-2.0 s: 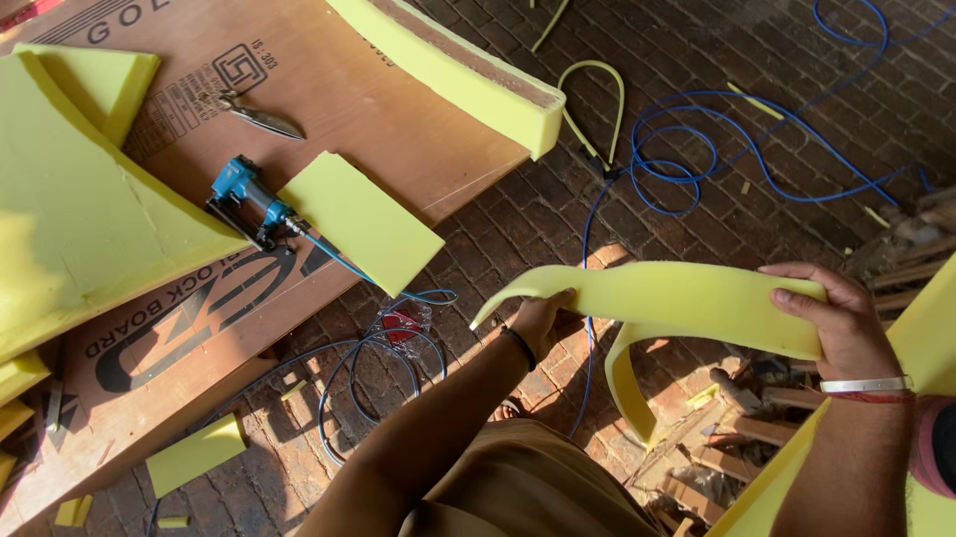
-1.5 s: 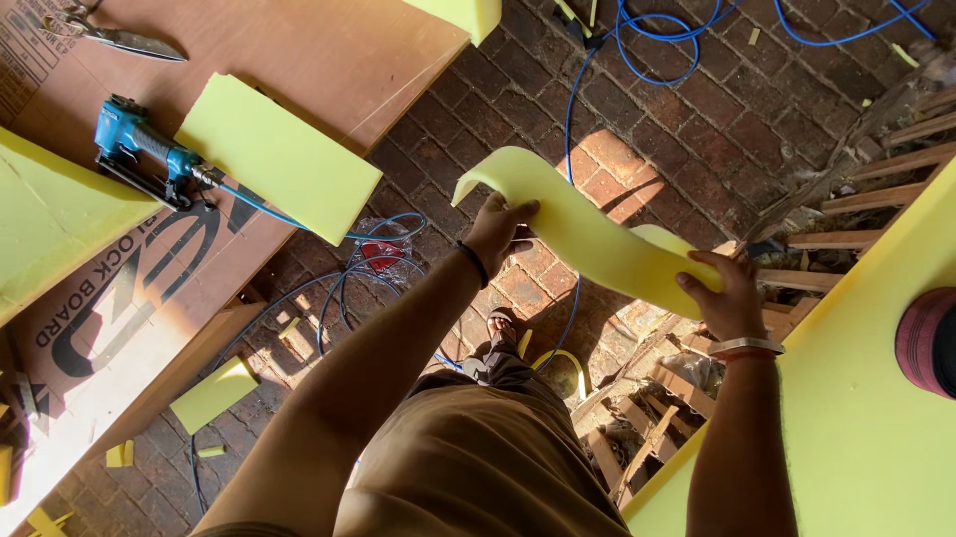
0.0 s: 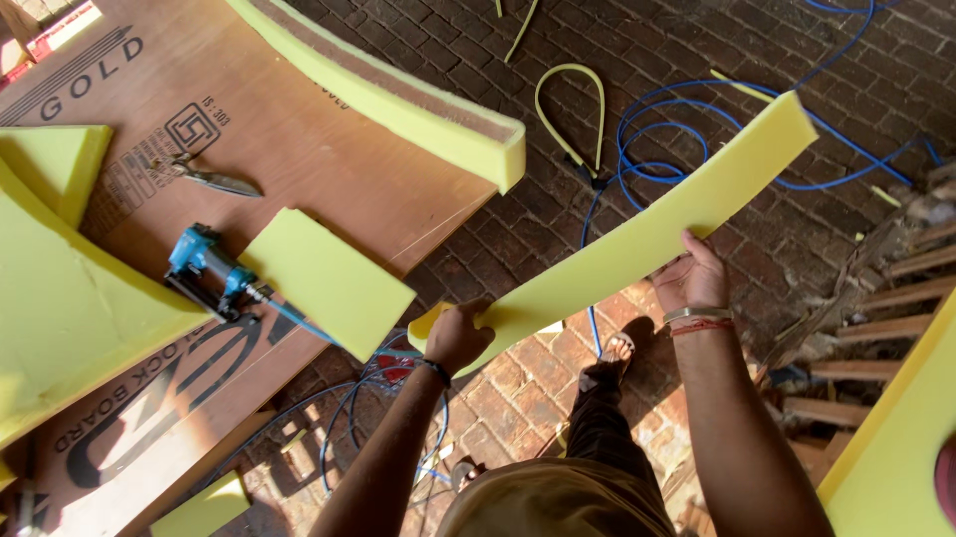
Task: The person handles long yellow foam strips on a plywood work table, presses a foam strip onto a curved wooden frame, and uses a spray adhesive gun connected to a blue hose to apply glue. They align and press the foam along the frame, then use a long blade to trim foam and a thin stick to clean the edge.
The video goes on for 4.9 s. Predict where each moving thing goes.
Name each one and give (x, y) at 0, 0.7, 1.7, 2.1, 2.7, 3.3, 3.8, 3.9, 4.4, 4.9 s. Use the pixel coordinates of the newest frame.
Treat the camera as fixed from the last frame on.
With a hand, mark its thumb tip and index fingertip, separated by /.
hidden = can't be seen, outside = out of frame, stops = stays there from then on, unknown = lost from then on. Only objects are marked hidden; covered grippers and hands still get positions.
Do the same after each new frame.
long yellow foam strip: (560, 291) (599, 79) outside outside outside outside outside outside outside outside
left hand: (488, 329)/(493, 305) (595, 96)/(577, 115) outside outside outside outside outside outside outside outside
right hand: (687, 222)/(680, 206) (624, 33)/(621, 14) outside outside outside outside outside outside outside outside

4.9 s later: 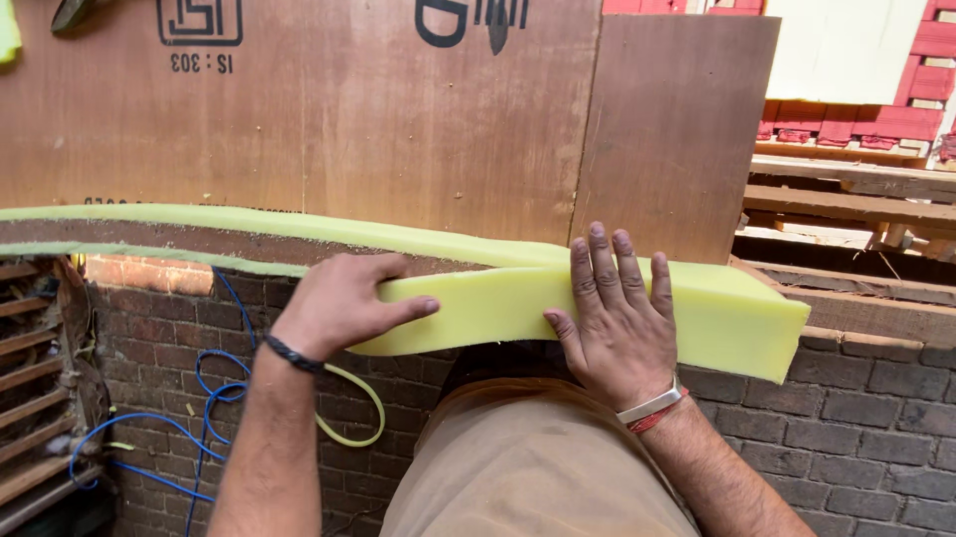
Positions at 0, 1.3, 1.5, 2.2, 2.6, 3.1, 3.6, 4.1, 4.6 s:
long yellow foam strip: (463, 307) (447, 281) (458, 286) (288, 290) (269, 268) (273, 267) (264, 266) (234, 260) (265, 257)
left hand: (438, 302)/(405, 281) (431, 267)/(400, 233) (433, 274)/(400, 237) (173, 334)/(150, 303) (184, 251)/(171, 230) (223, 259)/(215, 231) (237, 262)/(229, 227) (248, 251)/(230, 196) (193, 262)/(169, 231)
right hand: (551, 312)/(581, 240) (495, 298)/(517, 227) (628, 287)/(711, 210) (489, 264)/(514, 192) (446, 270)/(487, 206) (421, 279)/(472, 226) (325, 279)/(352, 216) (259, 267)/(281, 204) (472, 236)/(542, 193)

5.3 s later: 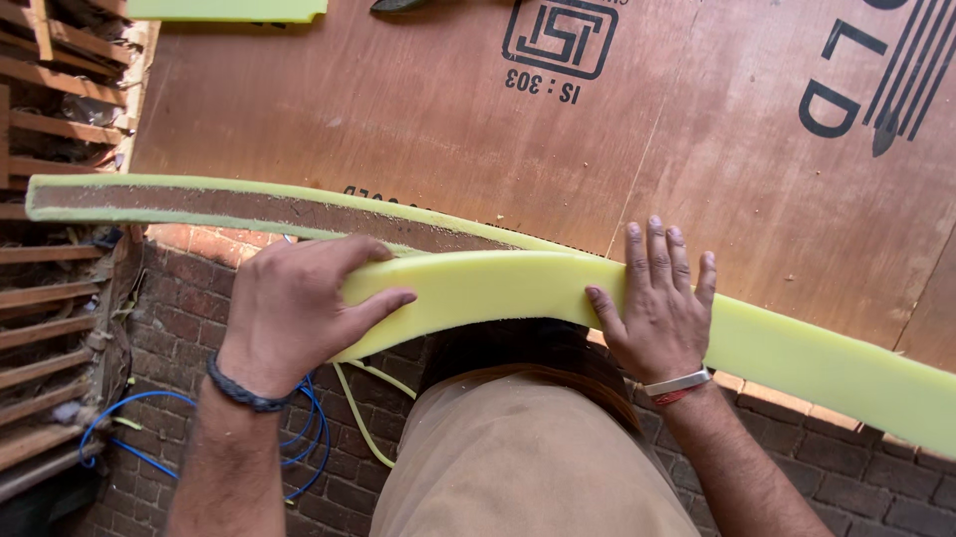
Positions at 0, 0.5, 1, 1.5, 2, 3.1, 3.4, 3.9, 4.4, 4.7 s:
long yellow foam strip: (560, 286) (525, 303) (502, 304) (564, 297) (555, 282) (511, 281) (496, 276) (454, 268) (505, 280) (469, 248)
left hand: (407, 294)/(381, 256) (423, 264)/(408, 235) (427, 262)/(411, 232) (429, 258)/(413, 223) (313, 293)/(313, 273) (261, 225)/(251, 206) (266, 224)/(253, 187) (277, 226)/(260, 180) (258, 231)/(242, 185) (135, 262)/(124, 244)
right hand: (593, 289)/(637, 226) (564, 291)/(608, 247) (526, 276)/(562, 228) (452, 247)/(477, 189) (452, 223)/(475, 170) (412, 228)/(445, 189) (384, 227)/(417, 182) (307, 218)/(325, 167) (401, 212)/(456, 166) (404, 187)/(450, 149)

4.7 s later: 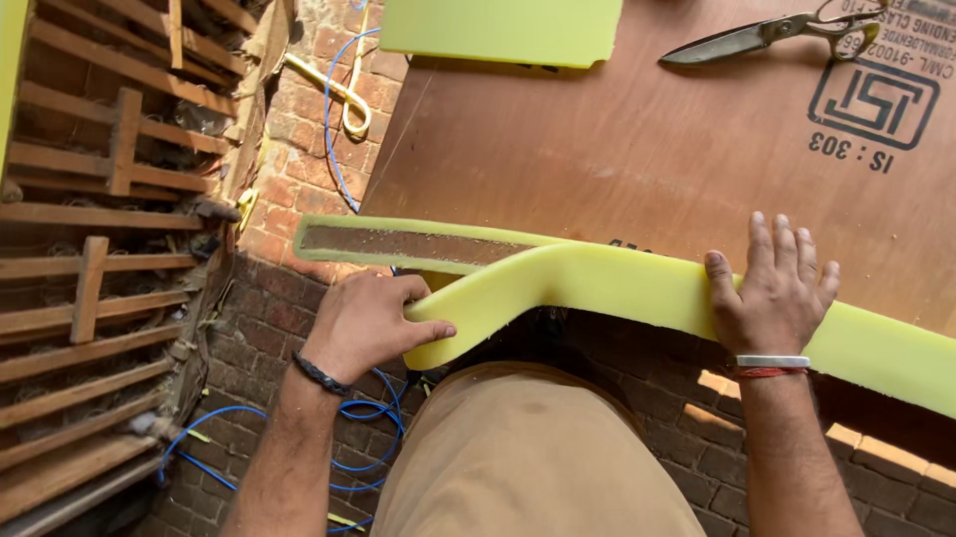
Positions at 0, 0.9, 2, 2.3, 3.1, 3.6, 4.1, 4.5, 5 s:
long yellow foam strip: (829, 336) (800, 369) (768, 374) (749, 361) (687, 341) (834, 351) stops
left hand: (449, 322)/(417, 298) (384, 267)/(368, 238) (381, 276)/(365, 247) (354, 265)/(328, 234) (345, 254)/(326, 215) (383, 261)/(378, 197) (463, 252)/(444, 186) (608, 307)/(639, 251) (653, 325)/(696, 276)
right hand: (708, 254)/(756, 217) (582, 258)/(632, 222) (468, 246)/(503, 200) (422, 249)/(453, 201) (362, 243)/(375, 195) (367, 240)/(390, 191) (514, 256)/(555, 214) (637, 295)/(702, 269) (686, 308)/(737, 283)

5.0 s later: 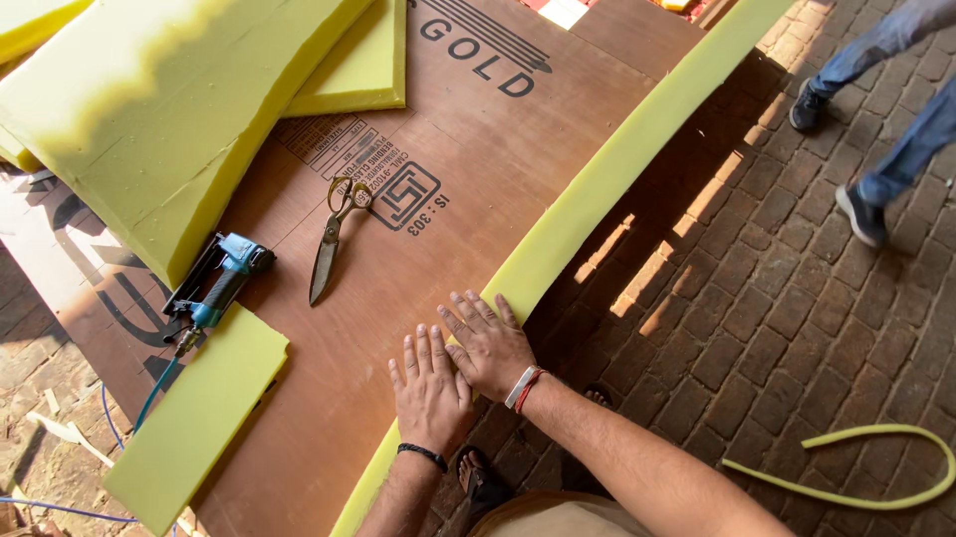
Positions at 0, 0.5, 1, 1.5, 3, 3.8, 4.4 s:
left hand: (460, 369)/(432, 327) (525, 270)/(498, 232) (615, 180)/(577, 146) (676, 141)/(635, 104) (516, 480)/(484, 531) outside outside
right hand: (448, 343)/(445, 303) (516, 253)/(512, 210) (610, 135)/(619, 94) (655, 97)/(670, 54) (442, 377)/(376, 337) outside outside

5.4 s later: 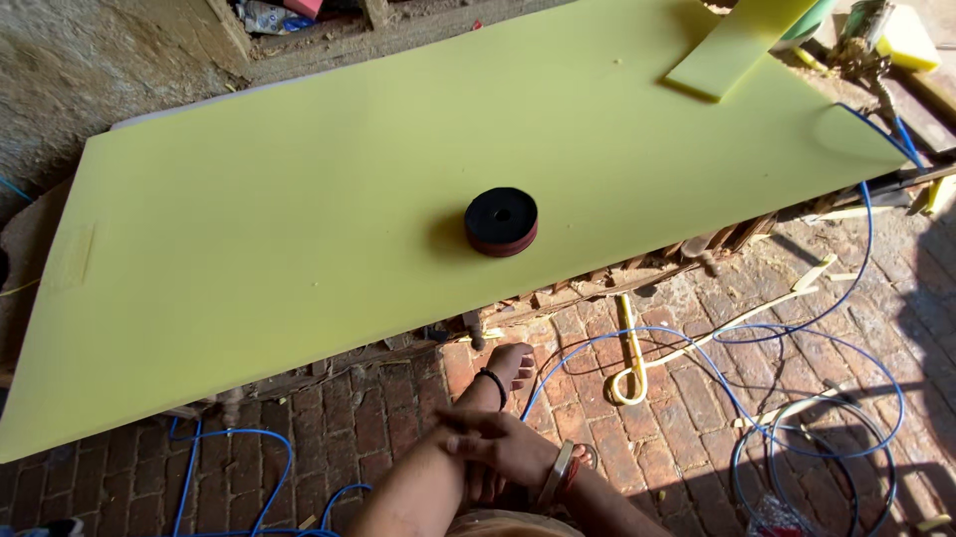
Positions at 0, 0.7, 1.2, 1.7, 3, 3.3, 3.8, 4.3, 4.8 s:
left hand: (541, 335)/(541, 342) (822, 329)/(821, 346) (897, 366)/(906, 376) outside outside outside outside outside outside
right hand: (458, 447)/(445, 422) (874, 318)/(872, 304) outside outside outside outside outside outside outside

